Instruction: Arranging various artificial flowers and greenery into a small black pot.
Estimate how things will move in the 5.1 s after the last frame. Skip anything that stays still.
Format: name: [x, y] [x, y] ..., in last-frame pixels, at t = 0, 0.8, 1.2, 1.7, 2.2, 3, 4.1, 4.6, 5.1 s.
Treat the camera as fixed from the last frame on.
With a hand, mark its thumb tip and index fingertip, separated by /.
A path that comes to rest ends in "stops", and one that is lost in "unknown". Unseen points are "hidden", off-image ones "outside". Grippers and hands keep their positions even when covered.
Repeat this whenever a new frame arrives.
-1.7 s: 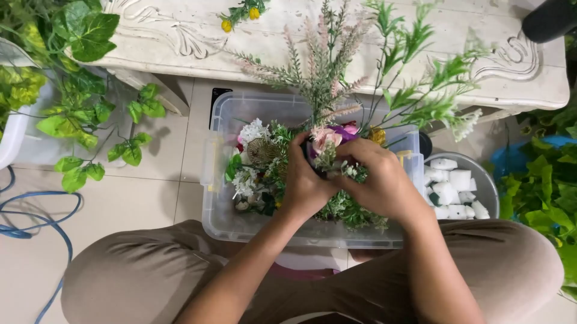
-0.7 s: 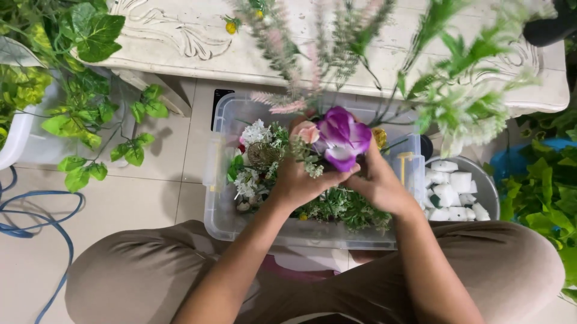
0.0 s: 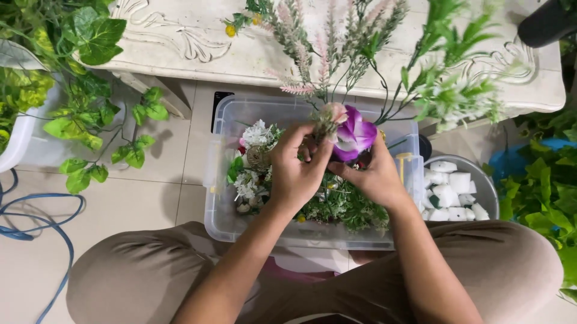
small black pot with purple flower arrangement: [347, 144] [347, 140] [352, 137] [353, 138] [345, 147] [340, 157] [327, 176] [292, 162] [277, 153]
green leafy sprig with white blossoms: [437, 72] [438, 65] [447, 65] [458, 65] [438, 62] [454, 85] [476, 74] [465, 83] [365, 116]
small pink rose sprig: [332, 117] [332, 127] [342, 170] [333, 136] [329, 166] [332, 171] [321, 181] [287, 168] [267, 153]
left hand: [332, 138]/[327, 128] [336, 141]/[329, 129] [339, 154]/[347, 156] [335, 142]/[326, 123] [322, 128]/[313, 103] [322, 128]/[327, 103] [314, 141]/[326, 131] [279, 131]/[289, 121] [256, 124]/[270, 122]
right hand: [331, 170]/[352, 130] [332, 160]/[355, 126] [340, 159]/[358, 130] [337, 159]/[360, 126] [338, 172]/[349, 133] [331, 183]/[339, 135] [428, 123]/[423, 125] [437, 124]/[435, 124] [340, 154]/[345, 157]

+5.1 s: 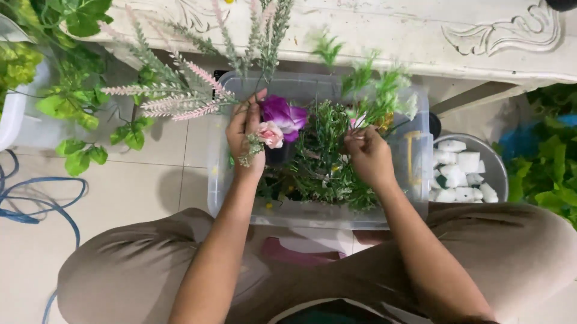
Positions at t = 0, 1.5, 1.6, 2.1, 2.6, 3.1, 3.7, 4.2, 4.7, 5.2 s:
small black pot with purple flower arrangement: [278, 135] [263, 132] [269, 131] [300, 139] [299, 137] [301, 131] [290, 123] [305, 136] [322, 165] [322, 170]
green leafy sprig with white blossoms: [371, 95] [362, 130] stops
pink-tipped lavender sprig: hidden [311, 131] [314, 132] [320, 141] [326, 150] [332, 160] [346, 100] [400, 51] [432, 49] [421, 62]
small pink rose sprig: [268, 135] [249, 123] [257, 122] [302, 134] [302, 131] [287, 125] [280, 129] [286, 146] [297, 186] [308, 193]
left hand: [255, 104]/[270, 101] [235, 100]/[243, 88] [242, 104]/[249, 94] [284, 106]/[289, 97] [284, 102]/[292, 91] [270, 95]/[282, 82] [256, 96]/[262, 79] [277, 105]/[287, 82] [299, 132]/[315, 114] [312, 142]/[322, 125]
right hand: [343, 136]/[349, 138] [326, 154]/[336, 156] [321, 150]/[327, 143] [293, 137]/[300, 131] [300, 135]/[308, 141] [323, 141]/[326, 146] [356, 141]/[366, 140] [378, 115]/[391, 112] [379, 113]/[391, 95] [346, 134]/[356, 114]

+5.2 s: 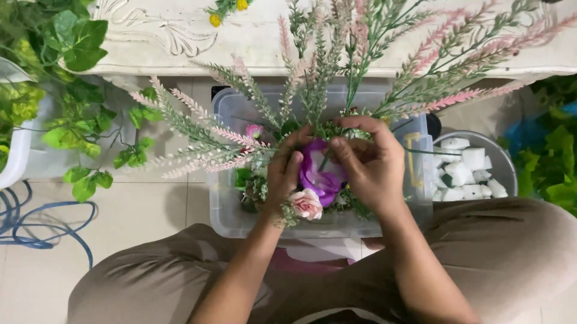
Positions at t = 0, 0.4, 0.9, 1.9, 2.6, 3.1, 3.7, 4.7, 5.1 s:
small black pot with purple flower arrangement: [317, 180] [317, 176] [310, 176] [315, 171] [324, 179] [318, 173] [321, 166] [316, 169] [308, 167]
pink-tipped lavender sprig: [406, 67] [400, 67] [424, 60] [380, 60] [390, 66] [419, 62] [436, 66] [386, 67] [389, 75]
small pink rose sprig: [305, 204] [322, 210] [312, 211] [327, 193] [314, 202] [329, 205] [354, 187] [347, 200] [339, 186]
left hand: [304, 153]/[314, 135] [317, 164]/[313, 132] [306, 163]/[310, 135] [308, 158]/[309, 135] [339, 163]/[329, 139] [312, 162]/[317, 164] [342, 156]/[322, 152] [303, 164]/[306, 155] [302, 159]/[296, 142]
right hand: [338, 143]/[346, 123] [332, 146]/[340, 126] [357, 131]/[365, 117] [341, 136]/[355, 118] [339, 142]/[349, 122] [361, 133]/[375, 117] [371, 132]/[387, 123] [335, 139]/[344, 136] [330, 145]/[335, 152]

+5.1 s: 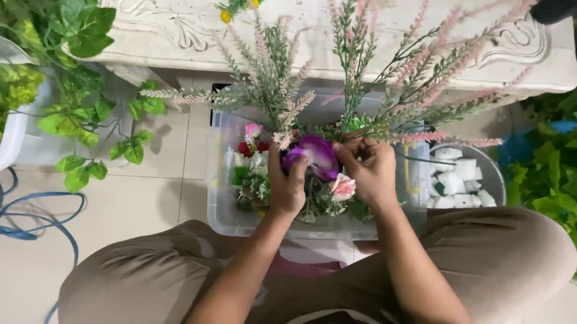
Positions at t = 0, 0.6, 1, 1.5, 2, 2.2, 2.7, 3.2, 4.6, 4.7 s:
small black pot with purple flower arrangement: [312, 167] [314, 168] [318, 164] [313, 163] [313, 172] [313, 175] [312, 172] [312, 173] [333, 165] [333, 167]
pink-tipped lavender sprig: [397, 81] [382, 78] [407, 81] [385, 76] [382, 85] [376, 90] [400, 86] [391, 90] [408, 78] [408, 78]
small pink rose sprig: [342, 187] [347, 183] [354, 185] [346, 172] [348, 178] [344, 176] [312, 177] [318, 170] [335, 188] [334, 191]
left hand: [306, 159]/[302, 142] [309, 155]/[291, 131] [315, 154]/[307, 134] [311, 152]/[307, 136] [316, 151]/[300, 138] [310, 153]/[301, 140] [313, 149]/[314, 135] [303, 148]/[307, 143] [316, 135]/[318, 126] [313, 142]/[313, 129]
right hand: [335, 147]/[340, 154] [327, 149]/[333, 153] [332, 137]/[345, 155] [331, 138]/[341, 158] [327, 155]/[337, 164] [329, 165]/[337, 162] [336, 150]/[343, 158] [335, 148]/[347, 167] [359, 138]/[346, 134] [364, 138]/[351, 136]

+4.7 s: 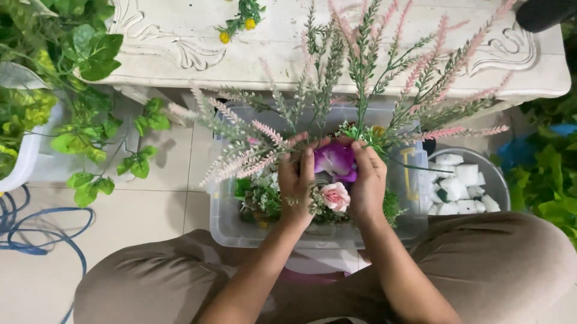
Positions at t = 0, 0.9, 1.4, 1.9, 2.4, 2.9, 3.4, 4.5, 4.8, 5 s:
small black pot with purple flower arrangement: [332, 173] [330, 176] [319, 179] [322, 176] [323, 178] [317, 174] [314, 178] [318, 174] [329, 162] [340, 157]
pink-tipped lavender sprig: [401, 86] [393, 86] [382, 98] [393, 96] [394, 96] [391, 94] [382, 115] [401, 109] [378, 68] [360, 62]
small pink rose sprig: [334, 196] [322, 199] [306, 187] [310, 184] [314, 190] [304, 178] [320, 175] [301, 176] [320, 188] [330, 174]
left hand: [311, 149]/[311, 136] [311, 157]/[325, 148] [299, 146]/[307, 144] [316, 146]/[317, 142] [321, 148]/[327, 150] [306, 142]/[312, 143] [306, 147]/[313, 148] [301, 150]/[308, 146] [314, 140]/[326, 126] [330, 138]/[334, 123]
right hand: [361, 143]/[349, 142] [349, 143]/[354, 149] [328, 157]/[336, 157] [339, 148]/[346, 153] [338, 154]/[359, 185] [347, 148]/[351, 169] [339, 163]/[338, 169] [333, 159]/[345, 174] [350, 163]/[347, 137] [345, 169]/[357, 132]

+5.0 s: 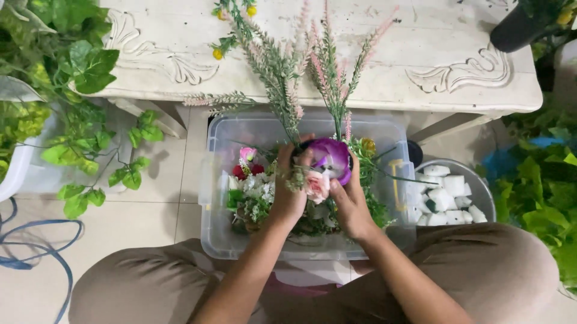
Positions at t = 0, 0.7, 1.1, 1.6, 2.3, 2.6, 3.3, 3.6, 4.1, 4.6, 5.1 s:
small black pot with purple flower arrangement: [325, 169] [322, 184] [334, 180] [314, 180] [312, 185] [319, 180] [311, 189] stops
pink-tipped lavender sprig: [338, 81] [379, 104] [397, 108] [397, 113] [408, 108] [396, 112] [396, 115] [380, 115] [388, 110] [380, 110] [361, 112]
small pink rose sprig: [316, 185] [283, 200] [308, 187] [264, 193] [261, 202] [272, 198] [258, 201] [266, 198] [261, 194] [264, 192] [276, 193]
left hand: [314, 152]/[317, 137] [287, 184]/[293, 171] [311, 172]/[317, 146] [324, 176]/[308, 160] [315, 176]/[311, 161] [346, 197]/[317, 162] [316, 183]/[316, 169] [312, 185]/[310, 168] [312, 181]/[314, 165] [312, 185]/[315, 169] [306, 188]/[304, 171]
right hand: [329, 180]/[340, 145] [352, 157]/[353, 166] [374, 148]/[363, 157] [353, 164]/[343, 171] [350, 178]/[346, 181] [344, 181]/[345, 182] [341, 190]/[346, 189] [332, 190]/[340, 184] [344, 191]/[347, 181] [336, 189]/[342, 181] [321, 186]/[330, 181]

